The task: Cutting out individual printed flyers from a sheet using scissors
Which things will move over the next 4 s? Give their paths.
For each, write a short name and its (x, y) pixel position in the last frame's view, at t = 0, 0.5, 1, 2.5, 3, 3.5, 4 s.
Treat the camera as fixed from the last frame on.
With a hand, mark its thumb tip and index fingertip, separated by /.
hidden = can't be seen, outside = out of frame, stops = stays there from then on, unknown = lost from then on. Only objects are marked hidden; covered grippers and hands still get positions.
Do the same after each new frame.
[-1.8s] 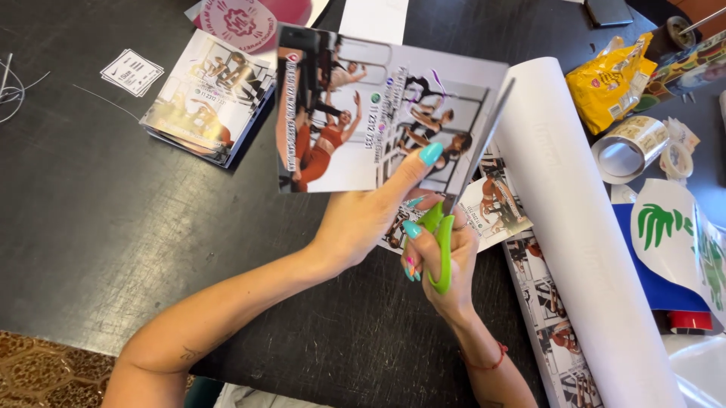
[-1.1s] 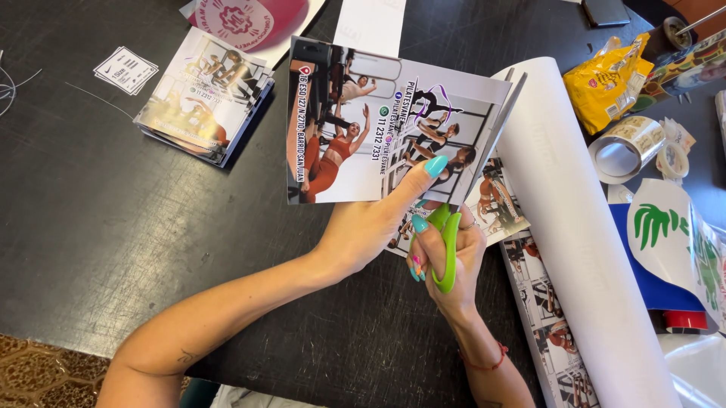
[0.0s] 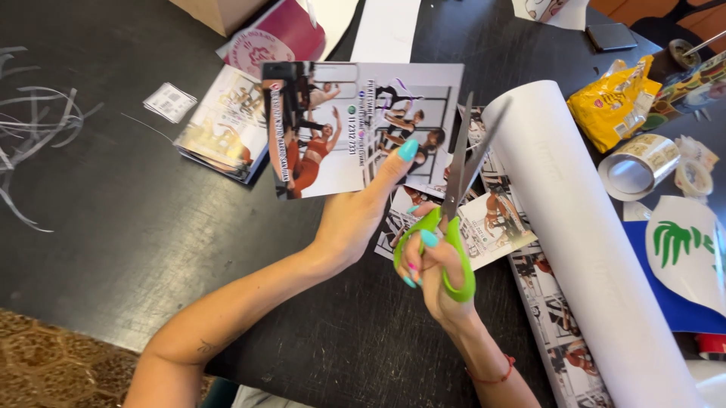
green-handled scissors: (448, 213) (529, 206) (526, 220) (428, 248) (494, 231) (553, 206) (680, 243)
printed pilates flyer: (363, 128) (366, 206) (351, 209) (341, 235) (369, 231) (312, 212) (344, 235)
left hand: (409, 155)/(392, 124) (427, 237)/(397, 222) (400, 254)/(367, 244) (404, 268)/(399, 291) (416, 270)/(422, 283) (269, 249)/(244, 233) (339, 252)/(336, 231)
right hand: (422, 234)/(415, 220) (458, 226)/(491, 204) (457, 242)/(493, 212) (399, 269)/(403, 251) (446, 246)/(472, 219) (508, 217)/(527, 193) (633, 239)/(648, 227)

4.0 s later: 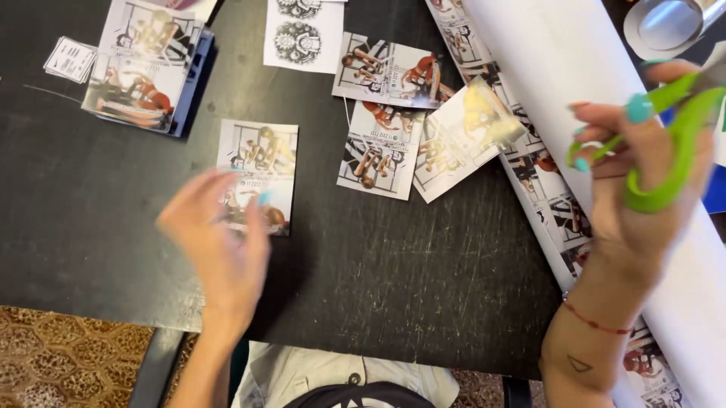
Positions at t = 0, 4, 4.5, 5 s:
green-handled scissors: (694, 96) hidden hidden (575, 170)
printed pilates flyer: (258, 176) (220, 219) stops
printed pilates flyer: (389, 71) (280, 195) (230, 182) (262, 172)
left hand: (258, 197)/(242, 174) (248, 147)/(261, 169) (246, 162)/(270, 149) (285, 140)/(300, 123)

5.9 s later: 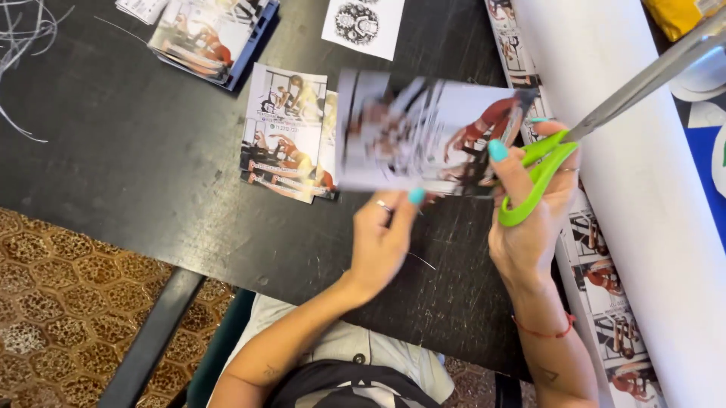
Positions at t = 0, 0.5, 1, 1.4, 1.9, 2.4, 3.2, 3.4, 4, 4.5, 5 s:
green-handled scissors: (571, 137) (525, 133) (420, 190) (420, 193) (422, 195) (422, 197) (432, 188) (441, 184) (445, 179) (448, 179) (406, 199)
printed pilates flyer: (431, 136) (399, 123) (311, 103) (308, 105) (311, 105) (317, 101) (345, 105) (361, 107) (368, 104) (368, 110) (275, 113)
left hand: (416, 197)/(429, 199) (437, 183)/(432, 149) (384, 140)/(383, 126) (380, 143)/(380, 125) (380, 142)/(384, 123) (375, 147)/(376, 127) (400, 155)/(402, 153) (409, 162)/(411, 167) (418, 162)/(413, 156) (418, 165)/(412, 139) (348, 168)/(357, 155)
right hand: (497, 150)/(539, 132) (471, 156)/(493, 135) (392, 233)/(391, 193) (391, 227)/(393, 204) (392, 226)/(395, 207) (391, 222)/(396, 208) (399, 213)/(406, 200) (405, 209)/(416, 199) (411, 204)/(414, 192) (416, 205)/(421, 192) (381, 235)/(382, 222)

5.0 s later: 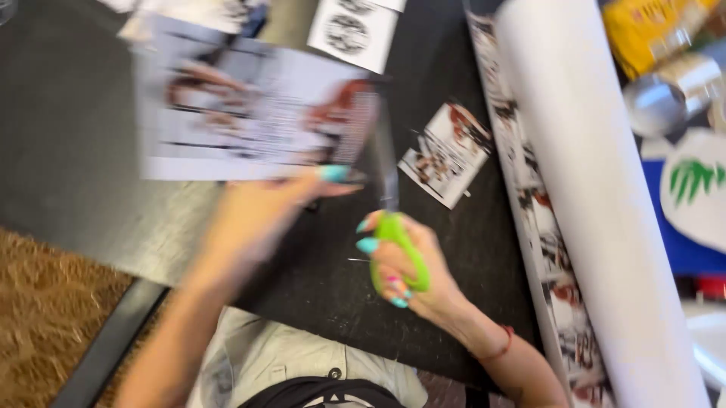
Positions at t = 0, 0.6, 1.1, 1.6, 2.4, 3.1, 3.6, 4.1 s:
green-handled scissors: (390, 210) (424, 311) (592, 266) (553, 162) (620, 163) (535, 175) (468, 179) (340, 91)
printed pilates flyer: (259, 111) (240, 125) (240, 125) (240, 125) (240, 125) (240, 125) (240, 125) hidden
printed pilates flyer: (446, 153) (446, 153) (417, 123) (403, 187) (515, 112) (424, 129) (321, 102) (234, 127)
left hand: (336, 175)/(344, 161) (393, 128)/(373, 138) (378, 89)/(398, 82) (392, 121)/(417, 124) (361, 155)/(359, 156) (387, 163)/(397, 144) (293, 134)/(303, 129) (194, 127)/(190, 107)
right hand: (363, 245)/(365, 231) (403, 357)/(393, 338) (582, 333)/(516, 265) (483, 192)/(523, 164) (553, 156)/(593, 156) (467, 184)/(506, 175) (410, 195)/(442, 177) (324, 139)/(347, 87)

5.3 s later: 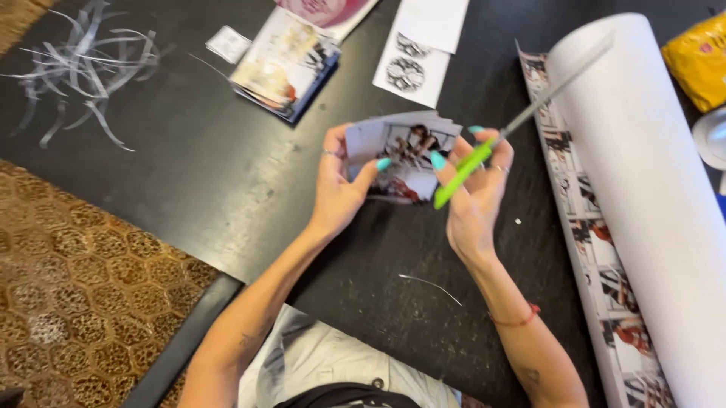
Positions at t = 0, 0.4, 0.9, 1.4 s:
green-handled scissors: (497, 139) (504, 159) (567, 207) (658, 323)
small bunch of pilates flyers: (399, 156) (435, 168) (294, 37) (292, 66)
left hand: (385, 161)/(365, 132) (390, 175)/(392, 145) (253, 69)/(256, 8) (316, 67)/(314, 37)
right hand: (434, 158)/(481, 134) (443, 182)/(494, 149) (504, 233)/(541, 208) (583, 333)/(626, 309)

